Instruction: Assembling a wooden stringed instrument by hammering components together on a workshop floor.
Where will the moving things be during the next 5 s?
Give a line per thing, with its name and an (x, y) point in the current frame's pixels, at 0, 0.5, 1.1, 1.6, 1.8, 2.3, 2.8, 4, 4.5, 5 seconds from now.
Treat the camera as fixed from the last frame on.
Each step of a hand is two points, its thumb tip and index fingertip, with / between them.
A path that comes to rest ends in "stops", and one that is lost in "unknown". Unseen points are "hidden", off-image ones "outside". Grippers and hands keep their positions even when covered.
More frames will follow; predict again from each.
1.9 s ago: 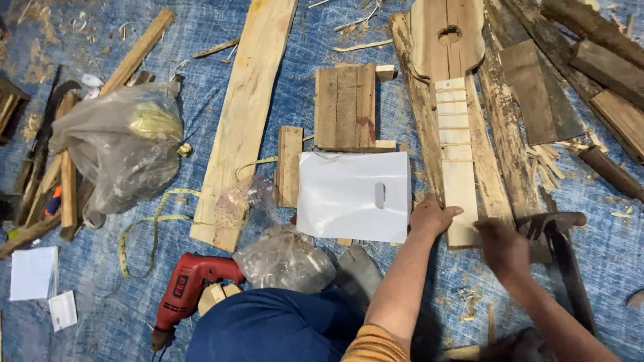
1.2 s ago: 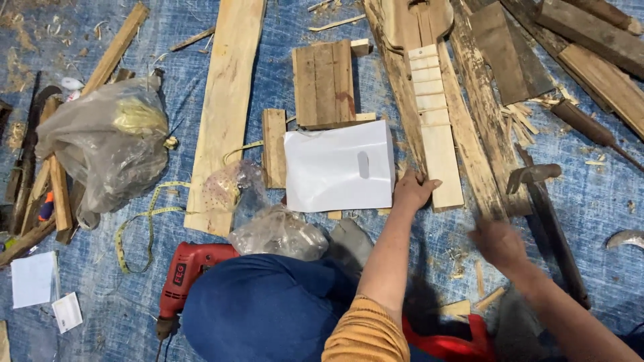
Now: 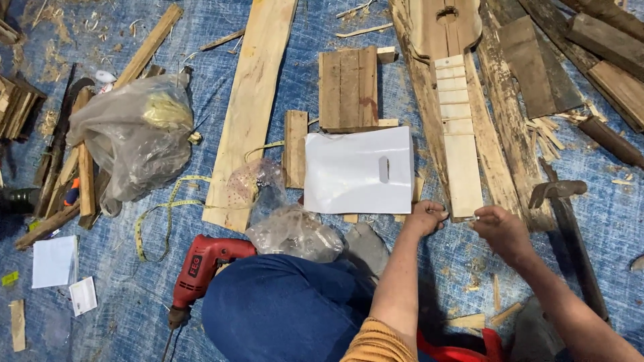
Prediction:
claw hammer: (572, 233) (572, 233) (572, 233) (572, 233) (572, 233) (572, 233) (572, 233) (572, 233) (566, 218) (567, 203)
metal nail with wide round head: (475, 217) (464, 205) (463, 204) (457, 204) (457, 204) (456, 204) (457, 203) (456, 200) stops
left hand: (447, 215)/(442, 212) (462, 220)/(449, 212) (456, 217)/(451, 211) (459, 210)/(454, 200) (459, 210)/(456, 200) (454, 206)/(455, 198) (454, 207)/(455, 199) (456, 205)/(456, 196) stops
right hand: (474, 229)/(476, 220) (467, 209)/(469, 198) (467, 207)/(465, 201) (466, 204)/(462, 204) (467, 206)/(461, 204) (465, 208)/(460, 202) (466, 203)/(463, 203) (463, 200)/(462, 199) (561, 222)/(580, 219) (552, 214)/(576, 209)

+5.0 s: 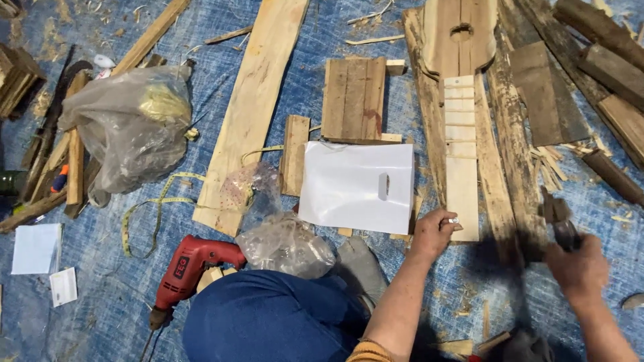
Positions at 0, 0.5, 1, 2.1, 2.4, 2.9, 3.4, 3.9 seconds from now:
claw hammer: (567, 236) (493, 242) (496, 239) (490, 247) (500, 242) (502, 242) (499, 247) (499, 250)
right hand: (551, 246)/(575, 244) (486, 253)/(492, 240) (487, 253)/(495, 239) (484, 249)/(482, 238) (489, 251)/(501, 250) (492, 250)/(503, 248) (486, 258)/(499, 249) (483, 258)/(506, 243)

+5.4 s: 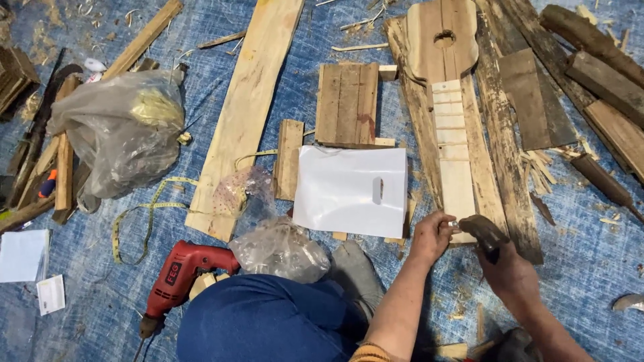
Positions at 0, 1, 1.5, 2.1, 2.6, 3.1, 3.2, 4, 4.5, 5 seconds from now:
claw hammer: (491, 245) (558, 245) (546, 248) (547, 246) (547, 248) (537, 256) stops
small wooden guitar: (449, 114) (449, 114) (449, 114) (449, 114) (449, 114) (449, 114) (449, 114) (427, 106) stops
left hand: (450, 228)/(452, 222) (446, 232)/(437, 217) (445, 232)/(439, 229) (447, 231)/(441, 228) (446, 226)/(443, 226) (423, 192)/(424, 184) (422, 177)/(420, 169) (401, 103)/(400, 100) (409, 106)/(404, 103) (409, 103)/(403, 99)
right hand: (480, 255)/(497, 248) (543, 250)/(567, 254) (536, 250)/(552, 257) (535, 247)/(548, 259) (535, 247)/(548, 261) (548, 223)/(554, 214) (502, 210)/(503, 206) (437, 117)/(450, 114) (424, 107)/(444, 99) (429, 104)/(445, 97)

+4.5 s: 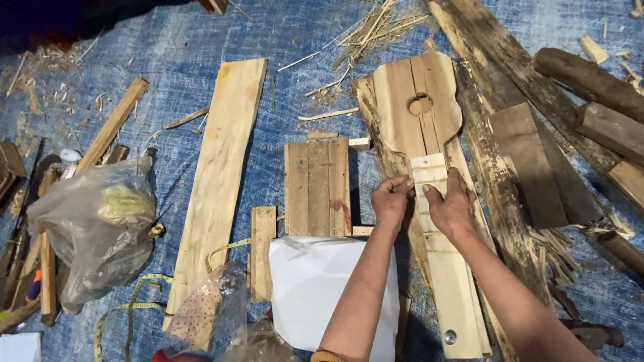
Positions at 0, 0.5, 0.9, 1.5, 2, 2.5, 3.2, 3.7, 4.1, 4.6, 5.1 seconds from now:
claw hammer: (592, 342) (592, 342) (592, 342) (592, 342) (592, 342) (592, 342) (592, 342) (592, 342) (592, 342) (592, 342) (600, 326)
small wooden guitar: (433, 191) (433, 194) (449, 190) (450, 184) (450, 187) (452, 185) (449, 189) (453, 195) stops
metal nail with wide round head: (450, 337) (450, 337) (450, 337) (450, 337) (450, 337) (450, 337) (450, 337) (473, 334) (472, 325) (468, 321) (472, 311)
left hand: (411, 183)/(406, 177) (410, 185)/(403, 179) (424, 248)/(422, 240) (471, 323)/(458, 309) (468, 319)/(456, 311) (472, 325)/(459, 319) (474, 335)/(456, 329) (474, 333)/(459, 334) (474, 334)/(462, 335) (471, 335)/(463, 336) (480, 329)/(468, 333)
right hand: (429, 186)/(452, 170) (434, 189)/(453, 174) (505, 264)/(507, 259) (507, 316)/(504, 301) (498, 322)/(501, 307) (495, 322)/(500, 313) (489, 325)/(497, 316) (488, 331)/(485, 315) (484, 324)/(474, 312) (481, 323)/(470, 312) (601, 339)/(609, 329)

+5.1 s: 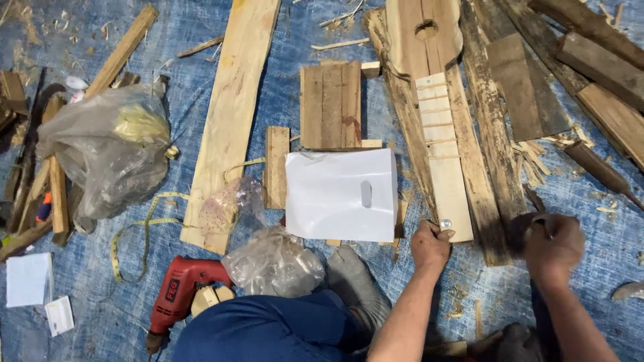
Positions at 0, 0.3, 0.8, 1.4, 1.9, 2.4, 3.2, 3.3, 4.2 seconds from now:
claw hammer: (543, 241) (533, 233) (546, 220) (523, 233) (506, 257) (477, 249) (473, 245) (473, 246) (482, 248)
right hand: (540, 230)/(546, 222) (526, 240)/(538, 245) (535, 221)/(543, 227) (503, 238)/(503, 230) (490, 260)/(495, 237) (467, 258)/(473, 235) (462, 253)/(467, 235) (463, 254)/(467, 239) (468, 256)/(469, 247)

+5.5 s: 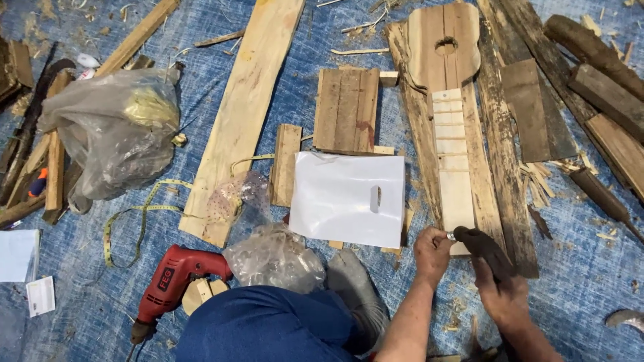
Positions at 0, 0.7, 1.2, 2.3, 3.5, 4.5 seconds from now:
claw hammer: (493, 256) (480, 260) (478, 262) (493, 256) (488, 256) (479, 257)
right hand: (477, 263)/(468, 239) (470, 264)/(460, 248) (470, 267)/(469, 252) (483, 263)/(480, 254) (479, 264)/(477, 262) (471, 265)/(474, 263)

